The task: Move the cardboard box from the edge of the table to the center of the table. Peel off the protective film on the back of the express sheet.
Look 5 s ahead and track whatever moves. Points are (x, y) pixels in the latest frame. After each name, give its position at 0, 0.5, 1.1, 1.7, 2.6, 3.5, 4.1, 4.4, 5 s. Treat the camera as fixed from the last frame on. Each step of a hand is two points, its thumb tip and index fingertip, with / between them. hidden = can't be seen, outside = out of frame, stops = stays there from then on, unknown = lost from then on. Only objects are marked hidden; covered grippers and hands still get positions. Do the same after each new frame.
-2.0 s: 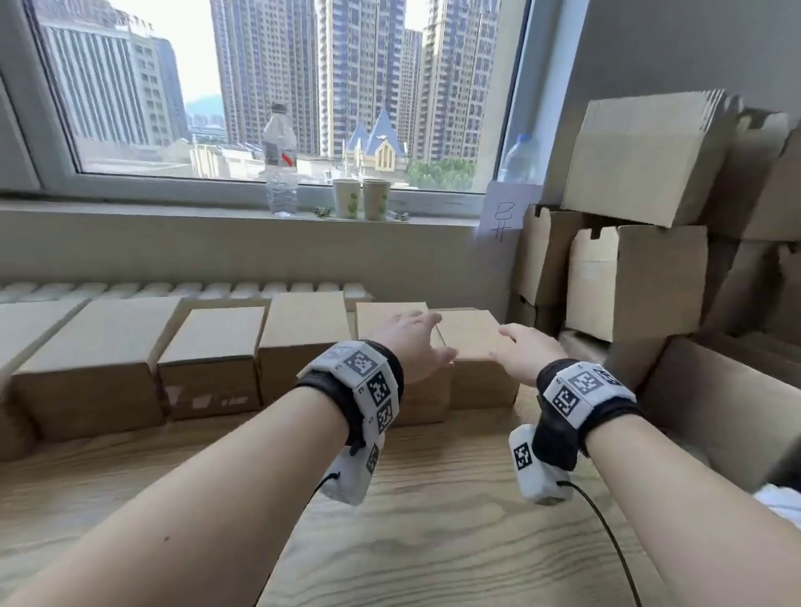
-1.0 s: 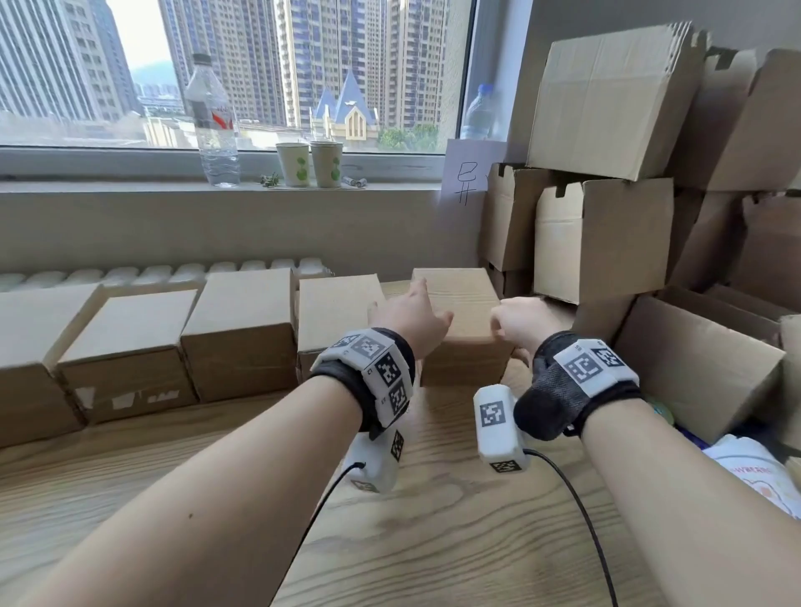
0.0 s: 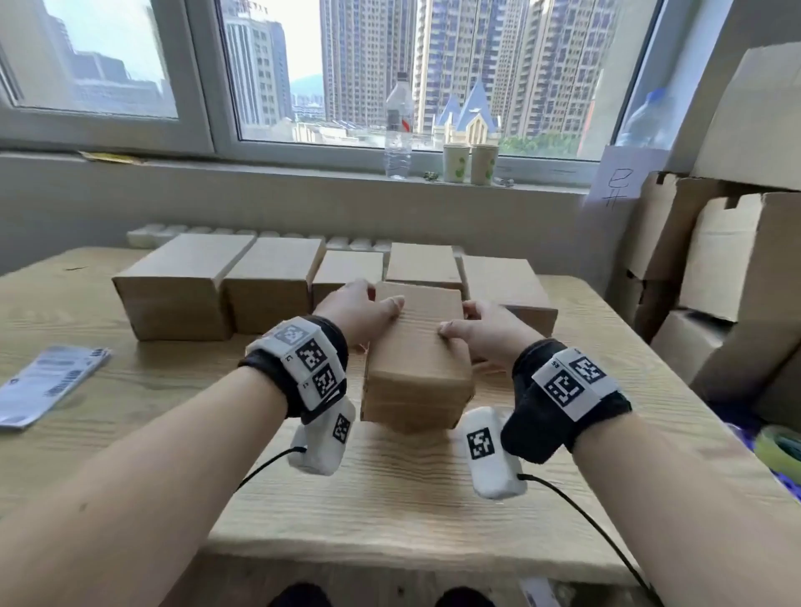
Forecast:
small cardboard box: (418, 358) (401, 379) stops
white printed express sheet: (50, 382) (50, 382) (50, 382) (77, 368) (258, 289) (353, 301) (351, 307) (377, 310) (358, 272)
left hand: (407, 294)/(377, 295) (278, 269)/(270, 275) (57, 362)/(25, 343) (72, 360)/(58, 363) (252, 240)/(236, 246) (355, 245)/(344, 252) (347, 229)/(346, 254) (355, 245)/(360, 243) (318, 260)/(318, 267)
right hand: (432, 325)/(449, 309) (318, 274)/(326, 258) (99, 349)/(104, 350) (134, 346)/(132, 344) (278, 274)/(280, 276) (381, 250)/(383, 249) (383, 254)/(386, 255) (371, 259)/(373, 255) (398, 246)/(399, 241)

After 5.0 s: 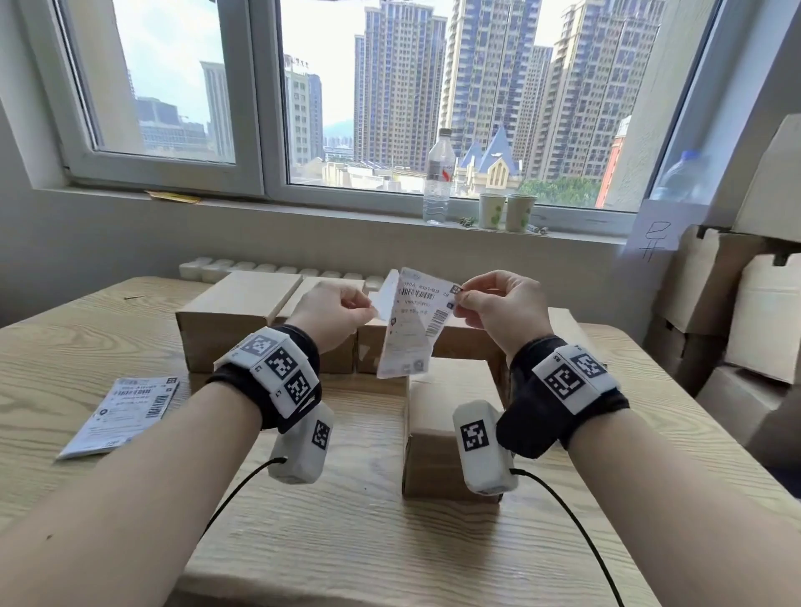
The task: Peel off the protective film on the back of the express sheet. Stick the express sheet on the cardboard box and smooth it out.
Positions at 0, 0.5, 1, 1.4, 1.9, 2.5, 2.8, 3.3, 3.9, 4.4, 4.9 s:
small cardboard box: (447, 426) (447, 426) (447, 426) (447, 426) (447, 426) (447, 426) (447, 426) (447, 426) (447, 426) (447, 426) (459, 438)
white printed express sheet: (417, 322) (464, 307) (476, 347) (463, 348) (459, 377) (458, 395) stops
translucent white backing film: (383, 298) (346, 391) (381, 415) stops
left hand: (376, 307)/(375, 314) (311, 394)/(304, 398) (456, 353)/(443, 361) (448, 365)/(432, 365) (445, 401)/(429, 364) (450, 418)/(425, 350) (451, 436)/(445, 343) (448, 437)/(440, 365) (450, 396)/(438, 363) (434, 378)/(433, 356) (473, 428)/(433, 363)
right hand: (456, 298)/(459, 294) (511, 287)/(519, 285) (502, 312)/(510, 306) (482, 380)/(491, 341) (476, 406)/(484, 360) (458, 429)/(479, 331) (465, 438)/(453, 385) (447, 411)/(455, 364) (457, 391)/(460, 363) (459, 415)/(475, 361) (474, 438)/(475, 375)

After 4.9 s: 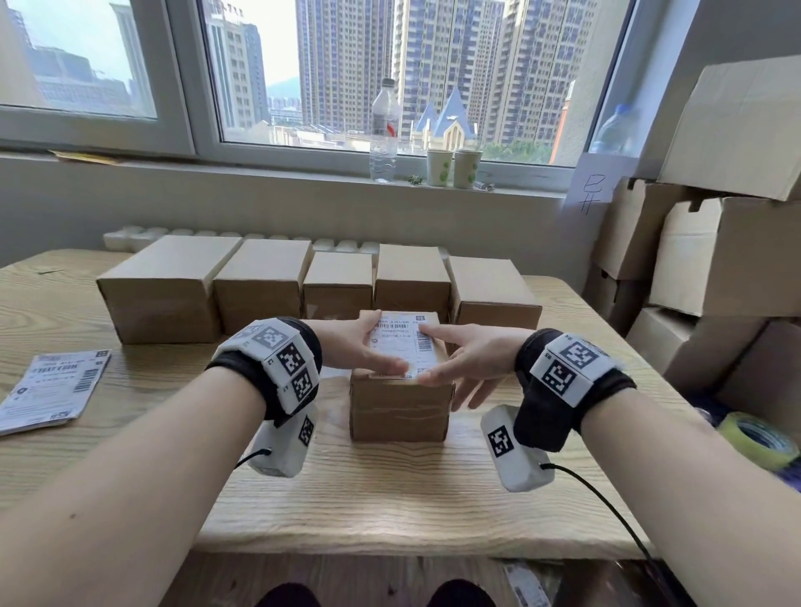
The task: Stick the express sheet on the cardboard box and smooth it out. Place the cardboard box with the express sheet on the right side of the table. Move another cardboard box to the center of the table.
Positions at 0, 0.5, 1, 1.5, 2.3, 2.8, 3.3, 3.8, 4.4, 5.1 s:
small cardboard box: (402, 379) (397, 341) (588, 256) (615, 296) (589, 308) stops
longer cardboard box: (493, 294) (493, 294) (493, 294) (493, 294) (493, 294) (493, 294) (508, 303) (532, 282) (433, 358) (432, 345)
white printed express sheet: (402, 344) (405, 315) (582, 241) (608, 288) (597, 291) (590, 293) stops
left hand: (414, 369)/(379, 314) (387, 312)/(382, 300) (557, 245)/(532, 207) (592, 300)/(585, 281) (517, 248)/(500, 231) (484, 271)/(468, 259) (500, 270)/(492, 265) (499, 226)/(490, 237) (412, 292)/(398, 303) (249, 264)/(244, 266)
right hand: (415, 378)/(418, 322) (425, 337)/(432, 277) (596, 246)/(623, 201) (613, 303)/(640, 268) (557, 261)/(554, 241) (513, 295)/(510, 304) (530, 300)/(520, 298) (575, 266)/(575, 264) (471, 343)/(471, 318) (294, 272)/(288, 262)

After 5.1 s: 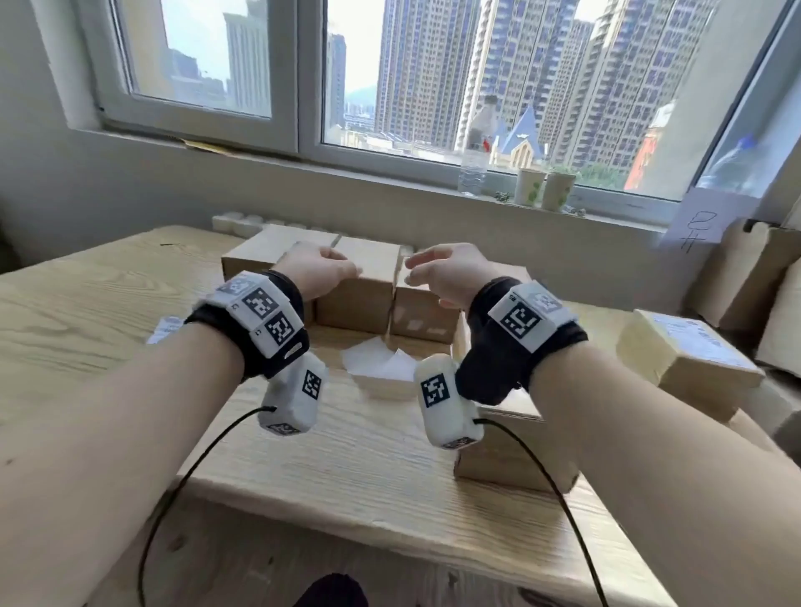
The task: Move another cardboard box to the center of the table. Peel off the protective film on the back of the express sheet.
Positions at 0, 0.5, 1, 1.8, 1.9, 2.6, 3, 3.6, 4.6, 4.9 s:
white printed express sheet: (165, 330) (165, 330) (199, 355) (223, 290) (256, 285) (472, 297) (493, 306) (490, 303) (512, 306) (515, 297)
left hand: (361, 262)/(353, 263) (167, 296)/(153, 303) (195, 362)/(173, 336) (222, 282)/(201, 284) (249, 279)/(230, 281) (466, 225)/(457, 246) (505, 253)/(498, 259) (500, 236)/(489, 250) (491, 236)/(482, 250) (490, 238)/(484, 247)
right hand: (406, 275)/(399, 265) (232, 328)/(231, 321) (218, 341)/(219, 328) (259, 277)/(257, 274) (288, 258)/(286, 258) (495, 259)/(500, 260) (530, 259)/(541, 252) (529, 254)/(537, 253) (536, 259)/(548, 252) (514, 255)/(520, 255)

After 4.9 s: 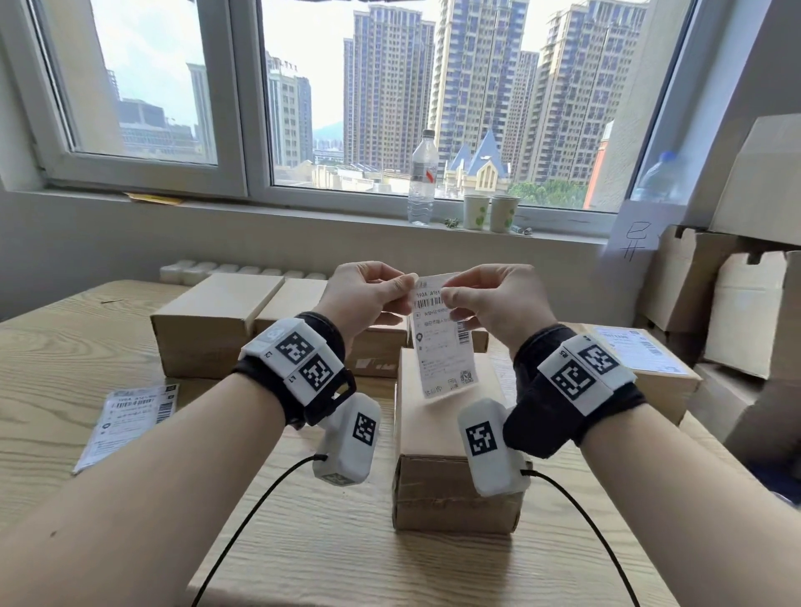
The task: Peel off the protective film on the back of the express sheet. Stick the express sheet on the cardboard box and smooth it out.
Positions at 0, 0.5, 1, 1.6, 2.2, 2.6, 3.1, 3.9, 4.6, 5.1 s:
white printed express sheet: (442, 335) (416, 315) (415, 318) (441, 294) (445, 315) (448, 304) (463, 292) (466, 323) (458, 382) (458, 387)
translucent white backing film: hidden hidden hidden (380, 314) (335, 405) (367, 409) stops
left hand: (415, 277)/(411, 286) (417, 289)/(427, 291) (422, 292)/(430, 295) (336, 311)/(340, 319) (276, 368)/(273, 374) (441, 329)/(411, 332) (441, 316)/(431, 317) (442, 347)/(430, 328) (435, 419)/(420, 351) (447, 431)/(418, 314)
right hand: (440, 292)/(444, 291) (422, 291)/(426, 293) (428, 289)/(427, 298) (478, 289)/(473, 294) (478, 276)/(475, 281) (481, 271)/(475, 277) (494, 270)/(489, 277) (481, 357)/(487, 350) (475, 427)/(482, 378) (469, 434)/(478, 373)

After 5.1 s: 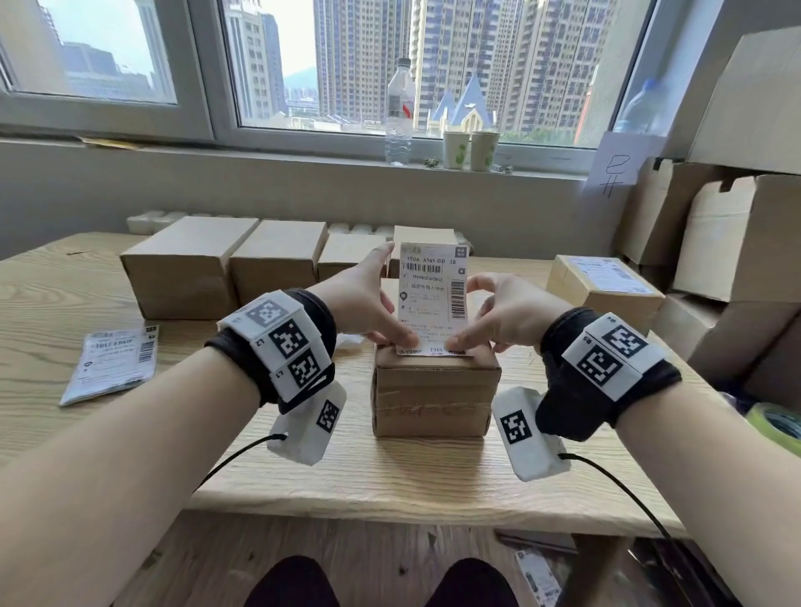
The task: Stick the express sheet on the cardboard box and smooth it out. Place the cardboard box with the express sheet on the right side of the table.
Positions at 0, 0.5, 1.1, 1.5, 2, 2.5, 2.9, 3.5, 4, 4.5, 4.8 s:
longer cardboard box: (434, 372) (434, 372) (434, 372) (434, 372) (434, 372) (434, 372) (434, 372) (434, 372) (434, 372) (481, 335) (536, 301)
white printed express sheet: (432, 300) (429, 319) (431, 320) (431, 319) (432, 323) (431, 328) (431, 328) (431, 328) (431, 328) (479, 299) (541, 274)
left hand: (422, 342)/(393, 238) (413, 352)/(396, 263) (418, 353)/(402, 309) (410, 349)/(399, 280) (421, 314)/(396, 279) (409, 278)/(391, 280) (406, 276)/(390, 278) (417, 304)/(421, 283) (422, 354)/(408, 286) (471, 313)/(444, 322) (535, 322)/(504, 262)
right hand: (444, 346)/(453, 293) (447, 351)/(452, 277) (437, 346)/(449, 267) (451, 342)/(455, 272) (429, 316)/(451, 282) (432, 286)/(452, 283) (423, 311)/(436, 269) (431, 327)/(436, 287) (468, 315)/(462, 294) (492, 330)/(509, 269) (551, 345)/(563, 253)

